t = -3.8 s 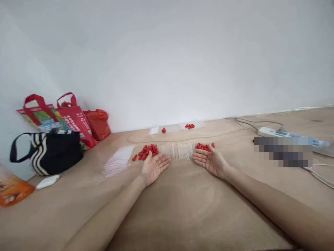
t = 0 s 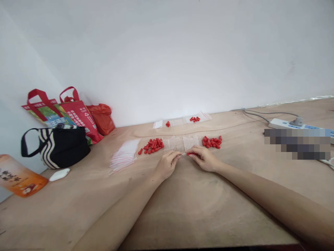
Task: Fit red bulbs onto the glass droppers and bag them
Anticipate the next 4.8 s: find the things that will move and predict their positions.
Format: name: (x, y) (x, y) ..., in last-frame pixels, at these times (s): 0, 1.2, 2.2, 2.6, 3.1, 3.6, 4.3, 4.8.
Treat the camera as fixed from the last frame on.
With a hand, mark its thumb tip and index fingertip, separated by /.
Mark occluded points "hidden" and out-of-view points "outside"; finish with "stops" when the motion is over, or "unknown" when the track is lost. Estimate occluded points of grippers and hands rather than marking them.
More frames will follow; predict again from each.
red rubber bulb: (189, 153) (191, 154) (193, 157) (194, 158) (194, 160) (194, 155) (193, 159) (192, 146)
right hand: (191, 155)/(184, 155) (190, 157)/(189, 159) (188, 160)/(187, 161) (191, 161)/(190, 160) (189, 163)/(190, 163) (191, 160)/(190, 157) (191, 161)/(190, 161) (185, 151)/(186, 151)

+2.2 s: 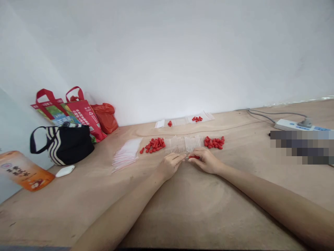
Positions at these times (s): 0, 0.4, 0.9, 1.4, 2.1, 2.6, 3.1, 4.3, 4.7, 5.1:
red rubber bulb: (194, 157) (195, 158) (195, 160) (194, 156) (194, 159) (193, 146) (204, 128) (201, 135) stops
glass dropper tube: (185, 158) (186, 158) (186, 160) (185, 157) (185, 159) (185, 153) (204, 140) (202, 143) stops
red rubber bulb: hidden hidden hidden hidden hidden hidden hidden (207, 140) (198, 152) (197, 159)
left hand: (184, 160)/(187, 156) (183, 159)/(182, 160) (184, 160)/(183, 162) (184, 158)/(185, 158) (183, 160)/(184, 161) (184, 156)/(187, 155) (179, 155)/(180, 155) (180, 146)/(177, 148) (190, 142)/(184, 143) (187, 142)/(185, 141)
right hand: (189, 160)/(188, 161) (192, 161)/(192, 160) (190, 163)/(191, 163) (192, 160)/(191, 157) (192, 161)/(191, 161) (186, 151)/(187, 151) (204, 134)/(206, 126) (208, 137)/(210, 141) (204, 153)/(202, 153) (197, 163)/(198, 156)

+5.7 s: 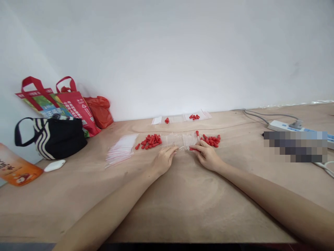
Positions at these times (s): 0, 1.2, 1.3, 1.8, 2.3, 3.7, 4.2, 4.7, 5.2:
red rubber bulb: (193, 149) (192, 154) (192, 154) (192, 157) (191, 157) (199, 132) stops
glass dropper tube: (181, 148) (184, 154) (184, 154) (185, 157) (185, 157) (190, 142) (197, 140) stops
left hand: (175, 153)/(180, 151) (178, 155)/(184, 154) (176, 155)/(184, 154) (177, 156)/(184, 156) (180, 156)/(185, 157) (184, 154)/(184, 146) (178, 155)/(177, 153) (176, 151)/(174, 149) (182, 140)/(179, 140)
right hand: (195, 151)/(189, 149) (191, 156)/(188, 157) (191, 157)/(188, 158) (190, 160)/(189, 160) (188, 160)/(187, 160) (198, 134)/(196, 132) (194, 133)/(195, 132) (204, 140)/(207, 136) (207, 137)/(209, 140)

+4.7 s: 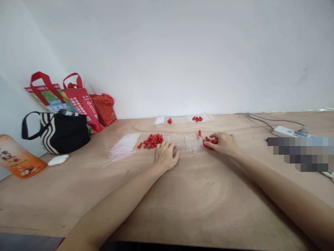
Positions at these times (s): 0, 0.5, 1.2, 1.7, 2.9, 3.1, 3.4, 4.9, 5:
red rubber bulb: hidden (214, 142) (198, 148) (197, 150) (193, 151) (194, 151) (194, 153) (195, 152) (196, 151)
left hand: (177, 152)/(176, 150) (184, 140)/(181, 141) (189, 139)/(182, 137) (186, 138)/(182, 137) (179, 152)/(183, 153) (180, 153)/(184, 153) (180, 155)/(185, 154) (182, 154)/(183, 156) (183, 155)/(183, 156)
right hand: (206, 142)/(210, 138) (210, 139)/(212, 142) (202, 151)/(200, 150) (202, 154)/(202, 153) (195, 154)/(189, 151) (194, 153)/(190, 154) (193, 155)/(191, 156) (193, 157)/(193, 155) (194, 155)/(193, 153)

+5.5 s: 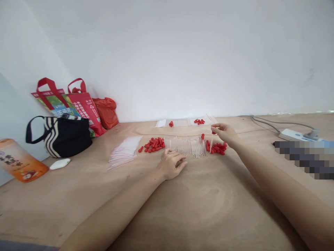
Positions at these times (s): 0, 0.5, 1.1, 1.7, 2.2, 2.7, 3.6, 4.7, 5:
red rubber bulb: (214, 132) (203, 138) (206, 136) stops
glass dropper tube: (211, 144) (203, 148) (204, 148) (204, 148) hidden hidden hidden hidden hidden
red rubber bulb: hidden hidden hidden (221, 147) (205, 148) (195, 156) (195, 158) (193, 163) (195, 157)
glass dropper tube: hidden hidden hidden hidden (182, 150) (184, 156) (186, 158) (186, 162) (186, 158)
left hand: (186, 163)/(187, 160) (185, 162)/(185, 162) (195, 147)/(190, 147) (197, 143)/(189, 142) (181, 151)/(181, 153) (179, 157)/(182, 157) (178, 159)/(185, 159) (179, 163)/(186, 164) (183, 161)/(188, 159)
right hand: (211, 128)/(211, 129) (205, 134)/(208, 133) (216, 148)/(216, 148) (218, 146)/(219, 147) (209, 153)/(206, 147) (193, 157)/(193, 156) (193, 160)/(190, 161) (191, 165)/(188, 165) (191, 161)/(188, 158)

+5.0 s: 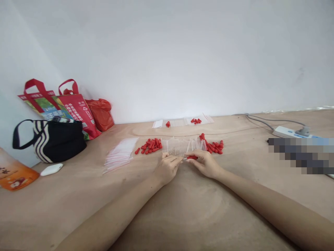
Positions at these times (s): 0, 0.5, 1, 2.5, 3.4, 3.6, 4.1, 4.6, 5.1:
red rubber bulb: (192, 158) (209, 130) (202, 135) (199, 138) stops
glass dropper tube: (183, 159) (204, 142) (195, 142) hidden hidden hidden hidden hidden hidden
red rubber bulb: hidden hidden hidden hidden hidden hidden (220, 143) (216, 146) (196, 150)
left hand: (180, 162)/(185, 160) (181, 161)/(182, 156) (181, 162)/(182, 160) (180, 142)/(177, 143) (174, 154)/(176, 155) (175, 154)/(176, 156) (174, 155)/(176, 156) (174, 154)/(177, 154) (175, 154)/(180, 152)
right hand: (188, 161)/(185, 158) (205, 133)/(206, 126) (198, 136)/(199, 132) (213, 146)/(213, 150) (207, 148)/(210, 154) (206, 145)/(209, 151) (214, 141)/(217, 144) (211, 145)/(213, 148) (197, 151)/(197, 153)

